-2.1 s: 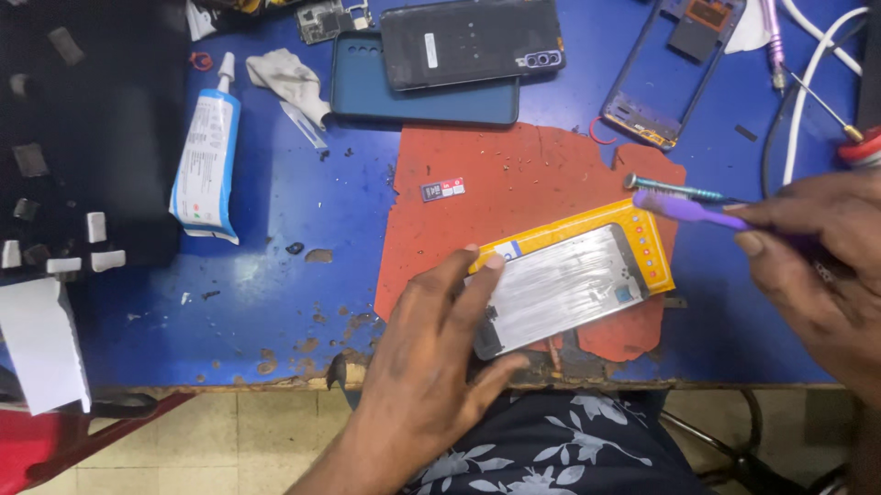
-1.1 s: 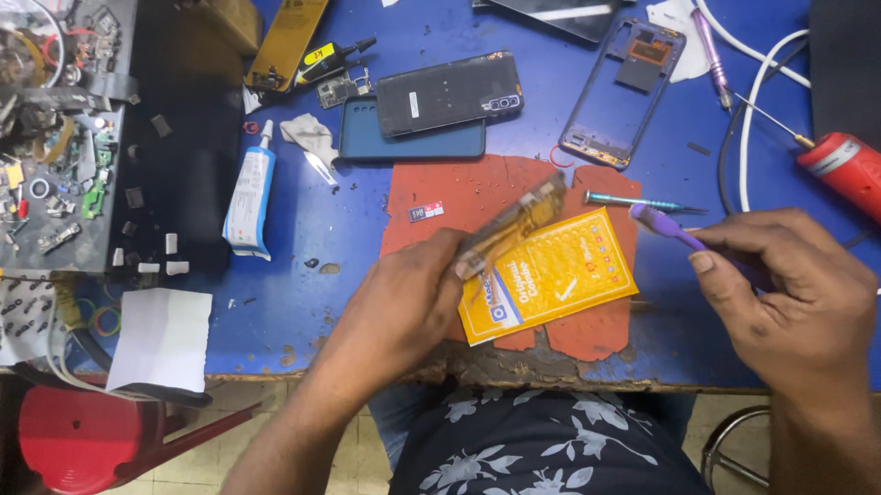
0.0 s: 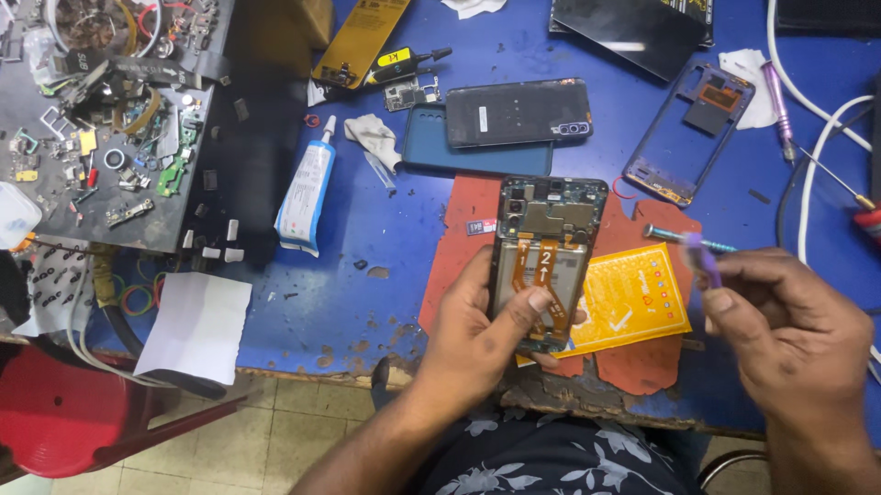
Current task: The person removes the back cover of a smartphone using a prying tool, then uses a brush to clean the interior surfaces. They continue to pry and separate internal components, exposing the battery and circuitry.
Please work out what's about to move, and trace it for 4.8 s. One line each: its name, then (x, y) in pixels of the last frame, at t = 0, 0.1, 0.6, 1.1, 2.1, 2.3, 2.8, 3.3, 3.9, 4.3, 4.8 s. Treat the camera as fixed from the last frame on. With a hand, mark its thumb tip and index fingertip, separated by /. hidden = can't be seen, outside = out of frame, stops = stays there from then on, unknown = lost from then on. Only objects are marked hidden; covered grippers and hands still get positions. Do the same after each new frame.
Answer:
disassembled smartphone body: (546, 264) (558, 270) (575, 264) (535, 301) (539, 314) (542, 321) (541, 314) (542, 321) (502, 312) (509, 311) (481, 288)
purple toothbrush: (709, 272) (735, 288) (672, 286) (725, 271) (669, 258) (629, 258) (578, 270) (604, 259) (685, 276) (646, 285) (567, 323)
left hand: (541, 290)/(545, 263) (555, 300)/(553, 270) (584, 340)/(553, 246) (487, 277)/(562, 267) (485, 273)/(538, 215) (489, 285)/(546, 229) (501, 280)/(554, 238) (496, 288)/(548, 244) (430, 274)/(500, 210) (439, 274)/(503, 208) (415, 257)/(469, 187)
right hand: (709, 290)/(711, 269) (685, 300)/(680, 266) (591, 300)/(598, 297) (692, 243)/(716, 238) (629, 263)/(652, 248) (596, 274)/(621, 260) (626, 270)/(650, 272) (631, 242)/(639, 233) (676, 271)/(689, 263) (631, 271)/(645, 255) (574, 326)/(592, 321)

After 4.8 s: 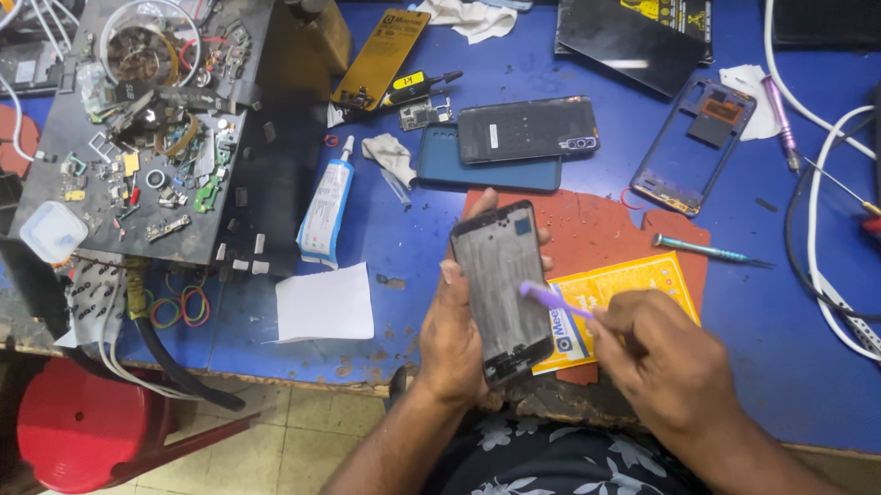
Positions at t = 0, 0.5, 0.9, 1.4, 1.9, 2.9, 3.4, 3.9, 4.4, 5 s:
disassembled smartphone body: (504, 293) (533, 311) (533, 315) (460, 273) (462, 275) (436, 274) (473, 276) (513, 286) (540, 273) (556, 277)
purple toothbrush: (589, 316) (604, 269) (555, 287) (525, 384) (538, 360) (559, 338) (773, 282) (747, 308) stops
red rotary tool with metal rod: (873, 227) (873, 227) (873, 227) (873, 227) (873, 227) (873, 227) (873, 227) (873, 227) (848, 275) (613, 307)
left hand: (444, 262)/(490, 200) (474, 270)/(519, 205) (485, 276)/(525, 215) (405, 246)/(436, 179) (386, 249)/(412, 186) (369, 261)/(379, 187) (401, 252)/(419, 187) (456, 242)/(489, 191) (518, 226)/(547, 192) (559, 225)/(598, 243)
right hand: (592, 332)/(609, 328) (619, 287)/(641, 283) (564, 301)/(580, 295) (544, 405)/(554, 394) (548, 376)/(562, 363) (572, 349)/(587, 341) (781, 306)/(788, 309) unknown

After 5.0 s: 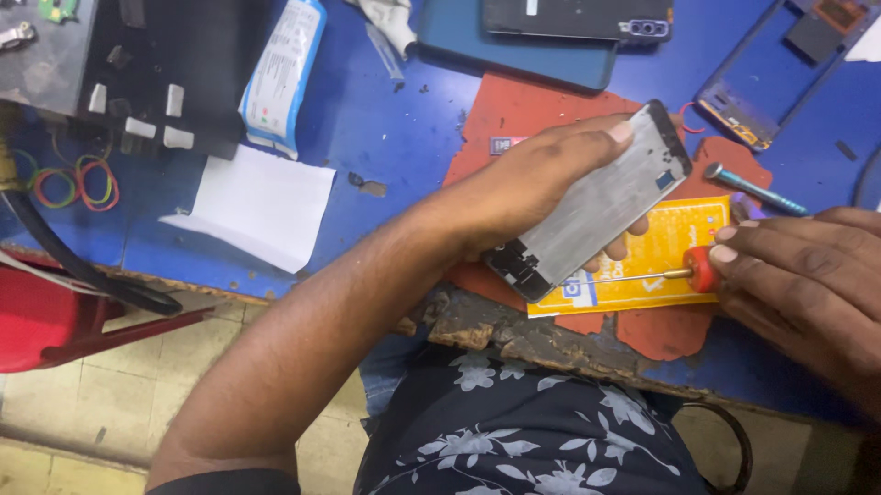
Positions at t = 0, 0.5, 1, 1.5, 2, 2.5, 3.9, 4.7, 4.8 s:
disassembled smartphone body: (592, 203) (592, 211) (571, 161) (569, 152) (553, 138) (548, 137) (631, 222) (588, 257) (593, 269)
red rotary tool with metal rod: (710, 269) (654, 265) (698, 308) (685, 318) (730, 314) (711, 316) outside stops
left hand: (620, 130)/(658, 163) (622, 137)/(656, 168) (549, 79)/(617, 56) (528, 61)/(607, 18) (495, 50)/(596, 53) (492, 41)/(576, 18) (607, 210)/(572, 50) (578, 201)/(589, 107) (611, 221)/(610, 127)
right hand: (712, 290)/(718, 248) (693, 296)/(683, 257) (680, 324)/(705, 285) (658, 333)/(689, 295) (688, 323)/(741, 289) (680, 328)/(721, 289) (746, 329)/(759, 311) (749, 307)/(753, 291) (744, 300)/(750, 282)

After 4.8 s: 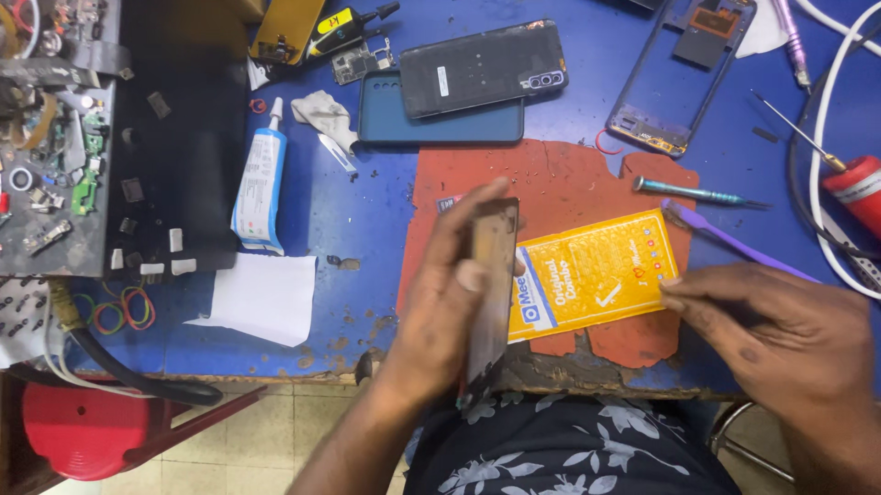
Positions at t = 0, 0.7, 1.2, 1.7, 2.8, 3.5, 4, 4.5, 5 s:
disassembled smartphone body: (491, 302) (455, 247) (556, 236) (529, 262) stops
yellow Meetoo screen packet: (585, 278) (580, 303) (722, 172) (742, 181) stops
small metal blade: hidden hidden hidden (548, 199) hidden (545, 204) (543, 224) (538, 256) (541, 223)
left hand: (482, 264)/(490, 179) (465, 256)/(464, 193) (576, 230)/(556, 171) (530, 196)/(532, 162) (526, 198)/(530, 165) stops
right hand: (687, 295)/(685, 276) (620, 301)/(604, 293) (732, 205)/(726, 198) (570, 205)/(570, 188) (551, 221)/(557, 205) (557, 213)/(563, 198) (551, 240)/(556, 224) (549, 275)/(552, 256) (554, 237)/(556, 222)

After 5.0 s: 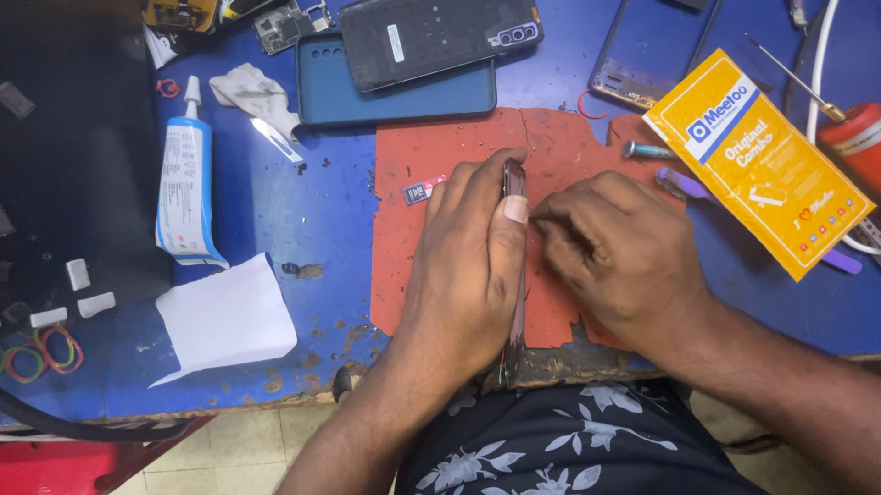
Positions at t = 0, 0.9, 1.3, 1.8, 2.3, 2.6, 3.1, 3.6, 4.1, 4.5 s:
small metal blade: (530, 219) (530, 224) (530, 233) (532, 229) (531, 238) (530, 230) (527, 283) (526, 326) (528, 352) hidden
right hand: (545, 233)/(547, 216) (549, 236)/(550, 220) (549, 248)/(548, 228) (551, 246)/(550, 226) (548, 250)/(548, 233) (547, 249)/(549, 229) (545, 304)/(544, 280) (541, 347)/(537, 322) (548, 374)/(547, 352) (564, 361)/(558, 349)

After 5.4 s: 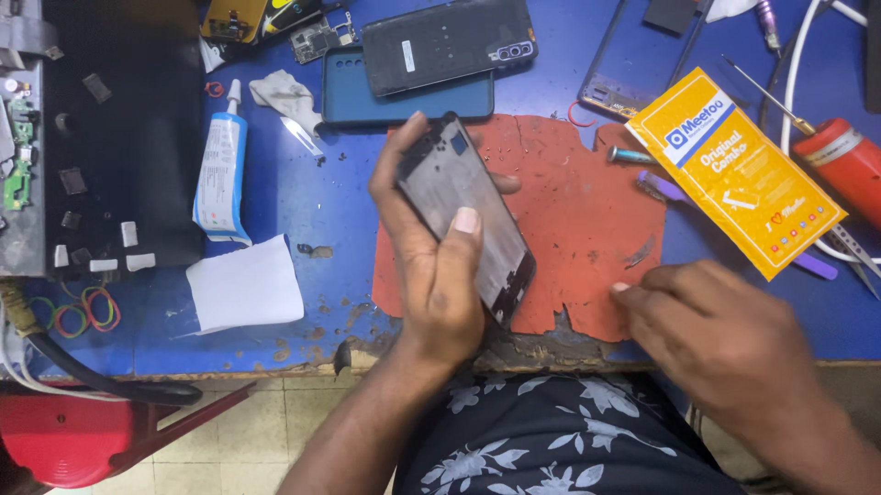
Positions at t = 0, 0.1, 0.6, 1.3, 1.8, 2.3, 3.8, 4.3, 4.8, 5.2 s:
disassembled smartphone body: (465, 213) (471, 214) (494, 258) (487, 257) (510, 286) (511, 290) (532, 236) (525, 250) (527, 263) (526, 272)
small metal blade: hidden hidden (545, 236) (544, 235) (549, 253) (547, 288) hidden (544, 201) (541, 204) (538, 220)
left hand: (465, 218)/(412, 133) (481, 218)/(421, 137) (536, 302)/(460, 200) (541, 323)/(439, 204) (553, 326)/(486, 233) (551, 325)/(499, 236) (539, 283)/(576, 278) (559, 349)/(540, 339) (543, 346)/(546, 341) (541, 347)/(545, 344)
right hand: (627, 306)/(619, 286) (642, 290)/(637, 269) (567, 249)/(562, 230) (559, 256)/(556, 235) (563, 271)/(561, 250) (563, 307)/(560, 282) (611, 234)/(615, 215) (566, 208)/(564, 194) (556, 214)/(555, 198) (554, 229)/(556, 214)

